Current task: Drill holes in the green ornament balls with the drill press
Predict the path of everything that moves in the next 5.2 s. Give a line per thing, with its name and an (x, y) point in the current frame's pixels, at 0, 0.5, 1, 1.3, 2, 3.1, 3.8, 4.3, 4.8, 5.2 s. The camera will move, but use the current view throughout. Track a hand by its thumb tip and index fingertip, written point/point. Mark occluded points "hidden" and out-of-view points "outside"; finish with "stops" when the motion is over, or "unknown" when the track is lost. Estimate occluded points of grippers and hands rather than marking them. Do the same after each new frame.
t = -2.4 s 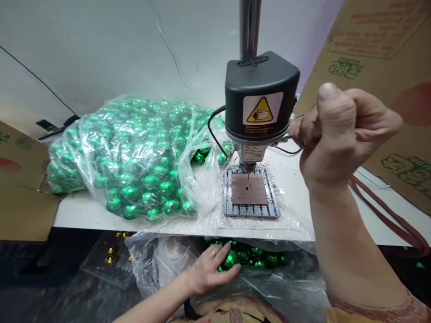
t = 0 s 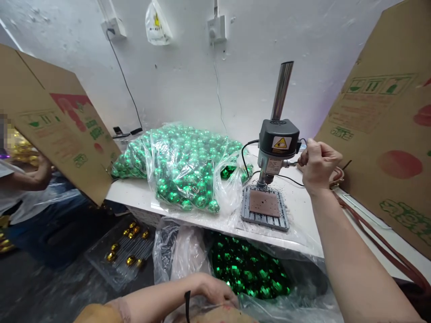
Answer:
green faceted ornament ball: hidden hidden hidden (234, 175) (252, 188) (263, 193) (265, 197) stops
metal drill press lever: (298, 163) (295, 157) (292, 154) (292, 159) (295, 156) (296, 156) (296, 155) (296, 160) stops
left hand: outside/(231, 316) (231, 173)/(233, 168) (232, 174)/(234, 175) (237, 174)/(239, 171) (253, 183)/(251, 181) (266, 195)/(263, 186) (269, 203)/(265, 192) stops
right hand: (307, 138)/(303, 138) (306, 138)/(310, 161) (302, 137)/(310, 162) (305, 138)/(312, 161) (310, 140)/(309, 163) (312, 140)/(310, 161) (311, 141)/(311, 163) (310, 155)/(318, 175) (305, 162)/(316, 182) (302, 169)/(311, 184)

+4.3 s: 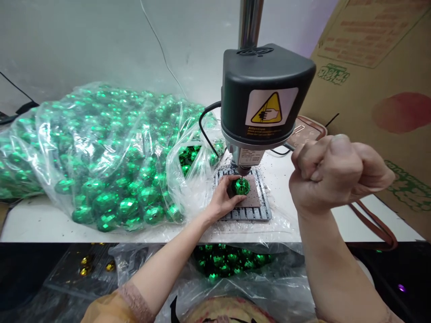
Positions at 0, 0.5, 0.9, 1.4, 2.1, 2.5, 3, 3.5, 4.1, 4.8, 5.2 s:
green faceted ornament ball: hidden hidden hidden hidden hidden (193, 152) (221, 180) (232, 180) (238, 182) (240, 187) (240, 187)
metal drill press lever: (291, 147) (289, 151) (289, 152) (295, 139) (293, 138) (295, 137) (295, 139) (295, 140) (296, 140) (294, 145) (292, 144)
left hand: (246, 195)/(239, 179) (247, 196)/(239, 179) (247, 196)/(239, 179) (245, 196)/(237, 181) (195, 166)/(200, 162) (199, 159)/(201, 152) (218, 169)/(222, 170) (236, 182)/(229, 172) (243, 187)/(235, 174) (246, 194)/(238, 178) (246, 195)/(238, 178)
right hand: (327, 139)/(336, 178) (315, 158)/(326, 187) (306, 168)/(319, 192) (335, 95)/(333, 148) (335, 95)/(321, 147) (334, 96)/(319, 149) (341, 95)/(321, 147) (344, 94)/(324, 147) (347, 96)/(327, 151) (333, 130)/(326, 172) (326, 147)/(320, 179)

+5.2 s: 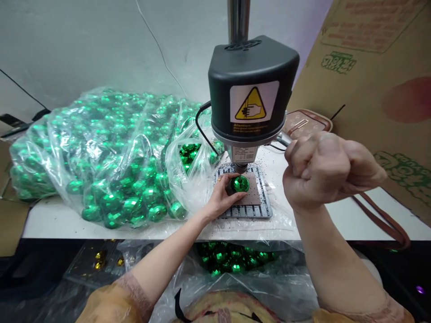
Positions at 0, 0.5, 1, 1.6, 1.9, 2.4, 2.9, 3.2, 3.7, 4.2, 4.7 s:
green faceted ornament ball: (240, 185) (241, 185) (240, 186) (234, 260) hidden hidden hidden hidden hidden hidden hidden
green faceted ornament ball: hidden hidden hidden hidden hidden hidden (218, 178) (219, 180) (225, 179) (232, 175) (238, 182)
left hand: (246, 192)/(238, 176) (247, 192)/(238, 177) (246, 193)/(238, 176) (240, 280)/(246, 261) (204, 189)/(211, 184) (198, 161)/(202, 153) (213, 170)/(217, 170) (222, 174)/(218, 169) (228, 177)/(222, 169) (237, 182)/(229, 167) (244, 189)/(238, 172)
right hand: (317, 142)/(315, 175) (306, 157)/(318, 184) (302, 161)/(316, 189) (327, 78)/(317, 135) (327, 84)/(313, 141) (327, 87)/(311, 144) (329, 90)/(309, 146) (332, 88)/(312, 146) (330, 88)/(311, 147) (332, 88)/(313, 147) (331, 89)/(318, 148)

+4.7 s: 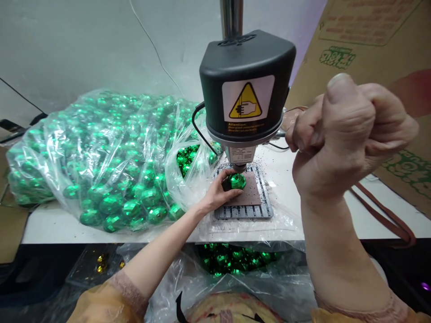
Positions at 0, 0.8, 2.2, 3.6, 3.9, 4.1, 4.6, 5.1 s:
green faceted ornament ball: (237, 182) (236, 181) (240, 185) (231, 266) hidden hidden hidden hidden
green faceted ornament ball: hidden hidden hidden hidden hidden hidden (188, 164) (208, 176)
left hand: (244, 190)/(237, 172) (242, 188)/(237, 172) (246, 191)/(239, 176) (234, 280)/(235, 262) unknown
right hand: (330, 83)/(318, 147) (322, 36)/(321, 114) (305, 148)/(319, 181) (334, 66)/(332, 129) (323, 76)/(320, 137) (323, 79)/(315, 139) (321, 85)/(315, 145) (326, 84)/(315, 147)

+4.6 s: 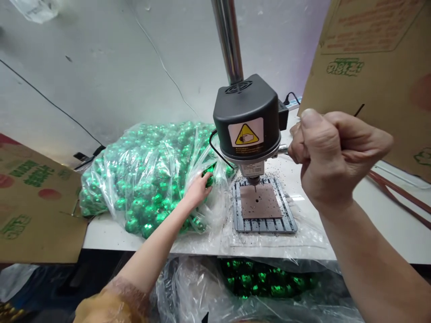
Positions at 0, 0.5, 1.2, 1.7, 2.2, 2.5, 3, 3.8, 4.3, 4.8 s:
green faceted ornament ball: (208, 178) (226, 188) (250, 191) (257, 196) (258, 197) (259, 196) (258, 197) (252, 229) hidden hidden
left hand: (214, 187)/(215, 177) (219, 178)/(225, 176) (255, 195)/(249, 182) (265, 204)/(256, 188) (265, 206)/(256, 189) (266, 206)/(255, 189) (266, 206)/(256, 189) (263, 239)/(252, 223) (225, 220)/(234, 215) unknown
right hand: (303, 116)/(313, 159) (305, 117)/(313, 161) (309, 117)/(318, 159) (310, 120)/(320, 162) (314, 152)/(329, 183) (311, 156)/(325, 188) (308, 172)/(321, 195) (303, 99)/(317, 140) (303, 104)/(308, 147) (304, 106)/(319, 152)

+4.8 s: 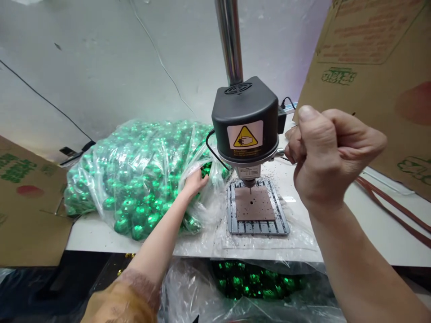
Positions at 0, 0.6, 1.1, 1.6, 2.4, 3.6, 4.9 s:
green faceted ornament ball: hidden (225, 196) (236, 197) (245, 195) (253, 199) (254, 199) hidden
right hand: (304, 111)/(317, 157) (306, 111)/(312, 154) (311, 110)/(314, 153) (312, 109)/(318, 155) (310, 130)/(326, 172) (305, 177)/(319, 199) (309, 118)/(305, 160)

